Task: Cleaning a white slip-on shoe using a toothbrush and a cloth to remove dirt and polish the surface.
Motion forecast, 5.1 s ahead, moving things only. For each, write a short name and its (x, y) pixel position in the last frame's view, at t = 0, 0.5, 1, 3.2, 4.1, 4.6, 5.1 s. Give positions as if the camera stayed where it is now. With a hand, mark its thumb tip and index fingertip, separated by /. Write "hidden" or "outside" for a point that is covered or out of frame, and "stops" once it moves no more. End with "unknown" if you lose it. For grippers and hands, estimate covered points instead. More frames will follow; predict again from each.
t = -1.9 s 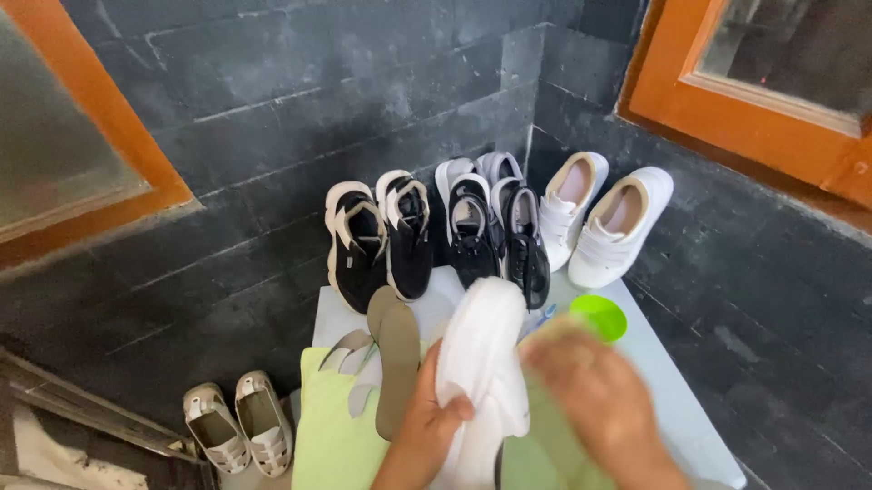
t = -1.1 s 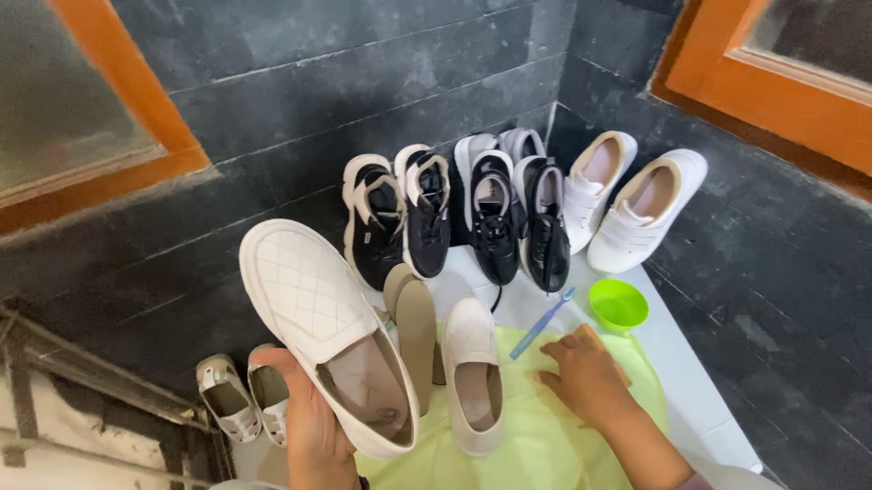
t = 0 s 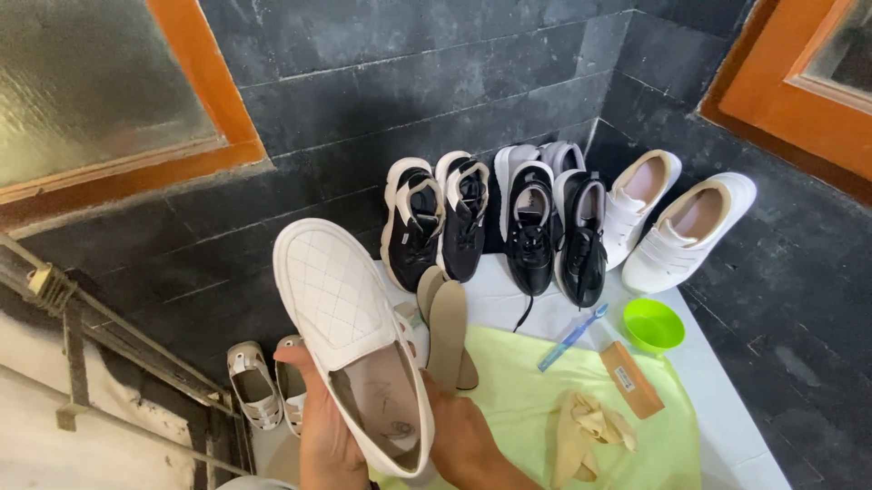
white quilted slip-on shoe: hidden (410, 338) (454, 336) (457, 348) (451, 334) (402, 321) (444, 336)
white quilted slip-on shoe: hidden (355, 371) (353, 392) (383, 378) stops
tan insole: (447, 335) (447, 335) hidden hidden (526, 298) (528, 392) (501, 396)
right hand: (417, 408)/(416, 382) (444, 386)/(444, 365) (471, 356)/(473, 332) (447, 441)/(453, 412) (531, 372)/(560, 372) (576, 469)/(570, 395) unknown

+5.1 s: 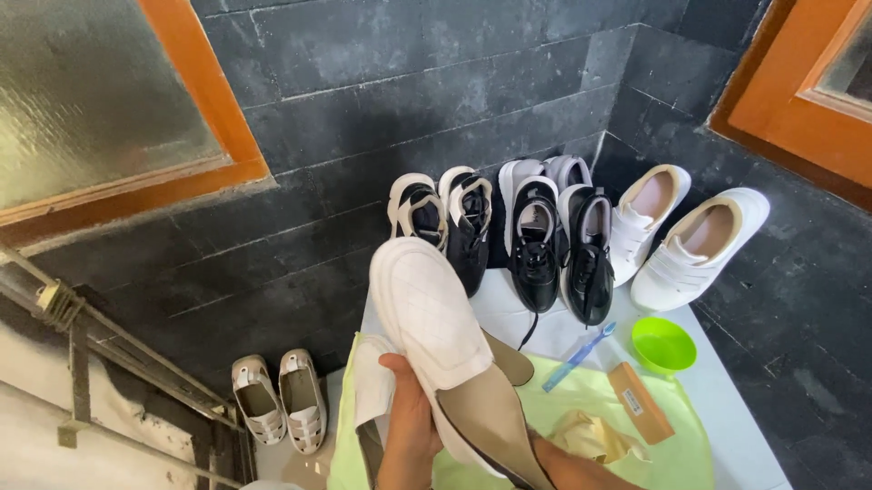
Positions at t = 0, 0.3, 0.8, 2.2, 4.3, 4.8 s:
white quilted slip-on shoe: (443, 357) (454, 360) (486, 360) (439, 354) hidden hidden
tan insole: (502, 418) (483, 421) (508, 446) (474, 413) (505, 432) (499, 443)
left hand: (383, 365)/(433, 334) (394, 353)/(432, 335) (431, 358)/(473, 347) (392, 360)/(423, 337) unknown

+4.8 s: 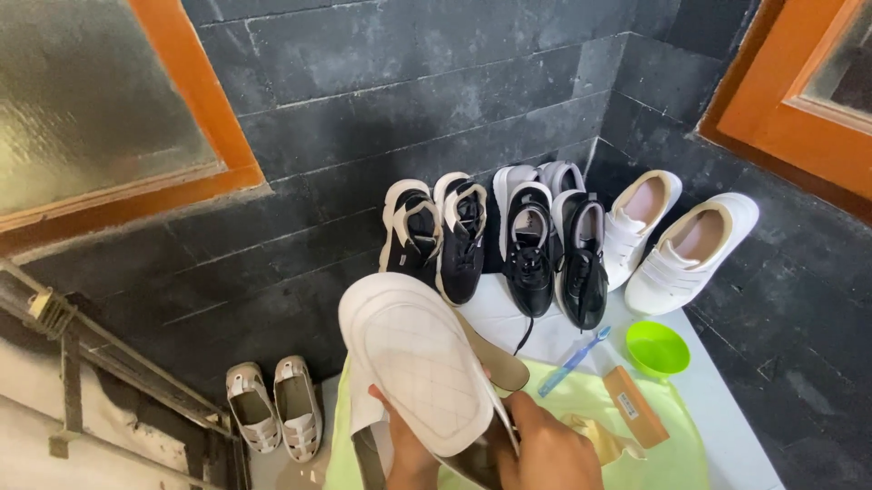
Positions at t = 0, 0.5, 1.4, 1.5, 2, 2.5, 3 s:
white quilted slip-on shoe: hidden (440, 378) (432, 382) (431, 383) (445, 354) (458, 356) (478, 362)
tan insole: (490, 446) (491, 461) (488, 464) (488, 463) (477, 404) hidden hidden
right hand: (512, 449)/(512, 419) (513, 452)/(521, 419) (501, 470)/(506, 412) (500, 471)/(509, 418) (495, 450)/(478, 424) stops

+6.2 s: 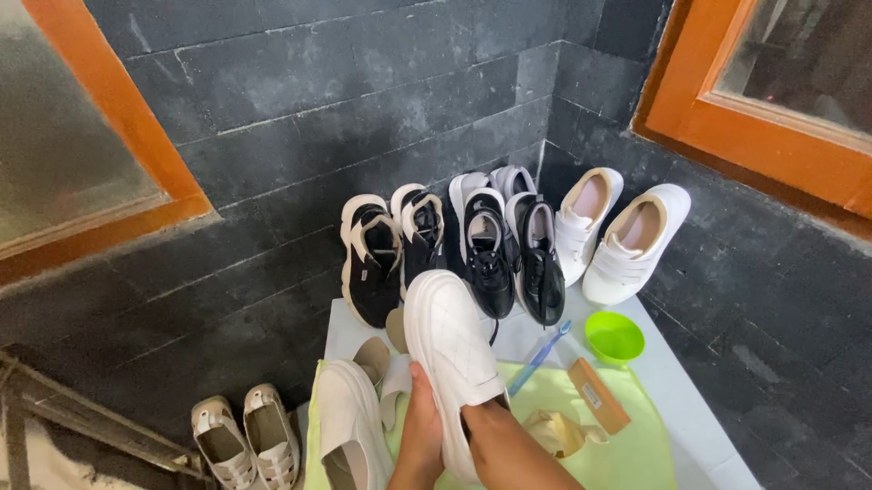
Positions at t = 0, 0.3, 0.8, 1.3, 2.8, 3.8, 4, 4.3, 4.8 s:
white quilted slip-on shoe: (454, 365) (444, 371) (450, 369) (442, 363) (528, 393) (485, 382) (490, 384) (491, 368) (491, 368)
white quilted slip-on shoe: (350, 429) (350, 429) (350, 429) (350, 429) (350, 429) (350, 429) (350, 429) (371, 440) (379, 405)
tan insole: hidden hidden hidden (474, 417) (540, 404) (490, 398) (495, 396) (498, 399) (503, 405)
tan insole: (396, 329) hidden hidden hidden (439, 350) (439, 357) (437, 364) (438, 372) (445, 340)
left hand: (412, 371)/(447, 356) (395, 376)/(431, 359) (400, 384)/(441, 363) (396, 375)/(428, 357) (487, 398)/(491, 373) (435, 422)/(430, 417) (455, 435)/(445, 426) (369, 388)/(352, 377) (395, 402)/(357, 348)

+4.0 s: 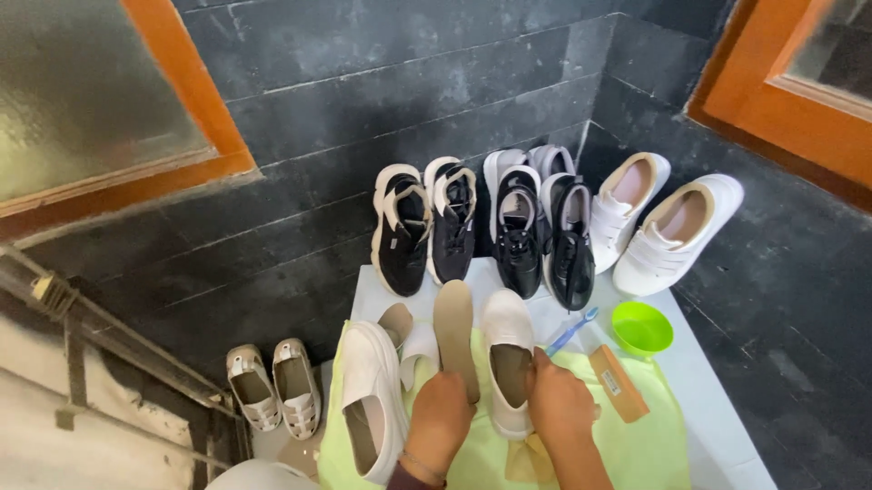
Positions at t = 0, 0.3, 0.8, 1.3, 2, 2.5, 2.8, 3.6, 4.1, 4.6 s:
white quilted slip-on shoe: (508, 361) (514, 344) (514, 344) (514, 344) (514, 344) (537, 345) (533, 341) (525, 324) (521, 326) (521, 331)
white quilted slip-on shoe: (371, 400) (389, 403) (397, 371) (436, 371) (431, 356) stops
tan insole: (455, 338) (457, 345) (465, 314) (493, 306) stops
white cardboard shoe insert: (418, 353) (418, 353) (426, 348) (478, 321) (554, 369) (532, 371) (527, 369) (521, 353) (512, 346) (513, 347)
left hand: (468, 407)/(459, 398) (388, 355)/(372, 343) (412, 371)/(378, 315) (457, 349)/(432, 307) (507, 368)/(507, 347) (512, 390)/(506, 356) (503, 386)/(507, 352) (504, 387)/(508, 354) (512, 381)/(510, 380) (513, 384)/(509, 386)
right hand: (529, 372)/(538, 357) (486, 356)/(483, 343) (445, 355)/(440, 330) (476, 342)/(477, 321) (573, 371)/(552, 352) (553, 384)/(533, 364) (533, 383)/(531, 364) (528, 355)/(522, 351) (526, 352)/(528, 314) (540, 342)/(536, 327)

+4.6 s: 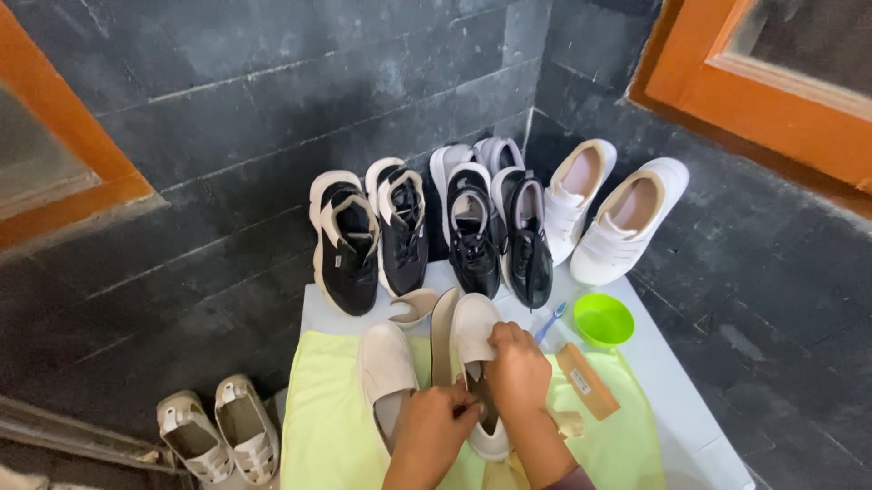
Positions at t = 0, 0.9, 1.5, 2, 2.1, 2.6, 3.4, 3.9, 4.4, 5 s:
white quilted slip-on shoe: (477, 367) (472, 372) (472, 372) (489, 387) (489, 382) (471, 394) (471, 394) hidden hidden hidden
white quilted slip-on shoe: (388, 384) (395, 399) (393, 369) (386, 375) (390, 374) (390, 380) (433, 398) (460, 400) (460, 386) (449, 383)
tan insole: (486, 402) (486, 402) (489, 404) (492, 406) (490, 399) (461, 414) hidden hidden hidden hidden
white cardboard shoe insert: (474, 370) (481, 369) (484, 373) (487, 377) (486, 370) (457, 386) hidden hidden hidden hidden
blue toothbrush: (548, 325) (548, 325) (548, 325) (548, 325) (548, 325) (534, 337) (580, 320) (612, 335) (614, 321) (513, 344)
left hand: (476, 414)/(473, 415) (380, 373)/(356, 377) (342, 363)/(392, 342) (339, 369)/(379, 347) (344, 369)/(384, 348) (344, 363)/(398, 335) (379, 367)/(407, 357) (416, 363)/(444, 354) (414, 359)/(433, 343) (382, 363)/(405, 342)
right hand: (502, 357)/(496, 342) (419, 424)/(425, 416) (444, 407)/(434, 372) (505, 392)/(514, 372) (508, 388)/(511, 379) (509, 358)/(514, 361) (614, 363)/(601, 345) (641, 355)/(635, 348) (653, 347)/(632, 339) (547, 366)/(518, 363)

